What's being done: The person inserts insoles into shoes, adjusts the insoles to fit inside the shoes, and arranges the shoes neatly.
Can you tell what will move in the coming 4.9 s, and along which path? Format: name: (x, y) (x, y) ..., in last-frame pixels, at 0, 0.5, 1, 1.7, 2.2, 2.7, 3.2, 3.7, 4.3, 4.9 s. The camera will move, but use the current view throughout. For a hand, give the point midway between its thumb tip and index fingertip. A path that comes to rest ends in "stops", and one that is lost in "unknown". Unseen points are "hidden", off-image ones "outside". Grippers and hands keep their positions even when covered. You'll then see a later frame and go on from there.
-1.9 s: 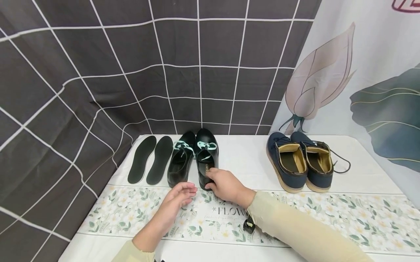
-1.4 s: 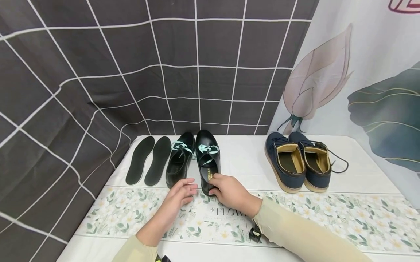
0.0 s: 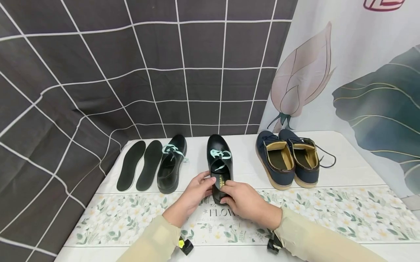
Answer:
left hand: (216, 175) (219, 177) (217, 173) (217, 174) (217, 174) (217, 174) (217, 175) (218, 176) (218, 176) (212, 185)
right hand: (221, 199) (223, 199) (223, 185) (222, 176) (224, 165) (225, 160) (230, 163) (230, 164) (228, 159) (227, 160)

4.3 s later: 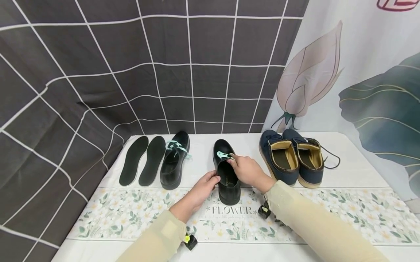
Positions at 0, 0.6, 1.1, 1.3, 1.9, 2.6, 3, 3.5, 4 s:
left hand: (221, 174) (215, 183) (190, 173) (182, 169) (152, 152) (153, 155) (156, 156) (161, 156) (159, 158)

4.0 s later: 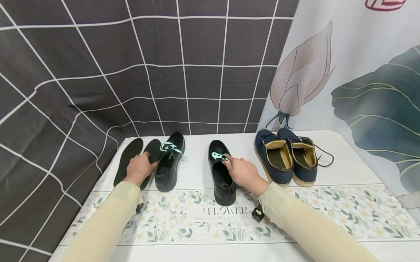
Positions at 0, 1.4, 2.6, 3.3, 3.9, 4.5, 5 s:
black insole: (150, 162) (149, 163) (150, 162) (149, 162) (149, 163) (141, 170) (140, 178)
left hand: (154, 160) (152, 163) (154, 163) (153, 165) (150, 166) (147, 163) (146, 167)

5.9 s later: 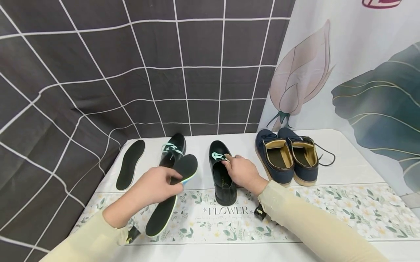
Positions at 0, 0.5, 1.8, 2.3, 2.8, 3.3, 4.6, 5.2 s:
black insole: (171, 195) (188, 201) (215, 192) (216, 186) (215, 188) (216, 186) (223, 185) (223, 184)
left hand: (182, 184) (202, 191) (224, 190) (225, 183) (228, 186) (225, 184) (231, 183) (228, 184)
right hand: (227, 159) (228, 162) (230, 167) (230, 168) (227, 165) stops

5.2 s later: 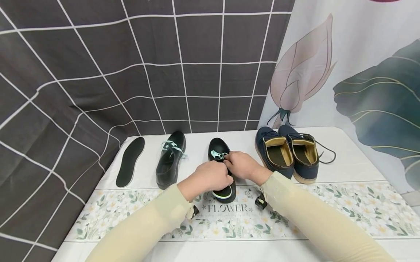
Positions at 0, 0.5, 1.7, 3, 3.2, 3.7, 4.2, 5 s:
black insole: (222, 182) (220, 179) (221, 174) hidden hidden (222, 175) stops
left hand: (228, 182) (226, 177) (228, 183) (232, 179) (231, 183) (231, 181) (229, 187) (226, 195)

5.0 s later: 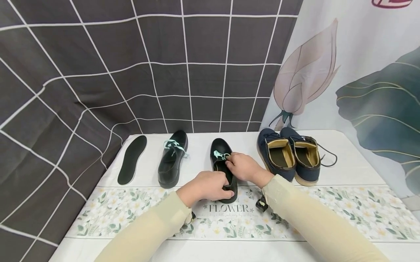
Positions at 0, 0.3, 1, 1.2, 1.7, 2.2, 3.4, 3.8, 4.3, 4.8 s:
black leather shoe with mint laces: (224, 170) (224, 170) (224, 170) (224, 171) (224, 170) (214, 166) (197, 160) (196, 160) (196, 160) (197, 151)
black insole: (224, 174) (224, 175) (224, 177) (224, 177) (224, 176) (216, 174) (196, 166) (195, 166) (194, 166) hidden
left hand: (229, 195) (234, 193) (215, 169) (212, 170) (210, 172) (204, 167) (184, 164) (183, 168) (177, 174) (152, 176)
right hand: (228, 162) (228, 160) (228, 162) (232, 164) (236, 162) (227, 160) (209, 153) (207, 153) (201, 151) (173, 169)

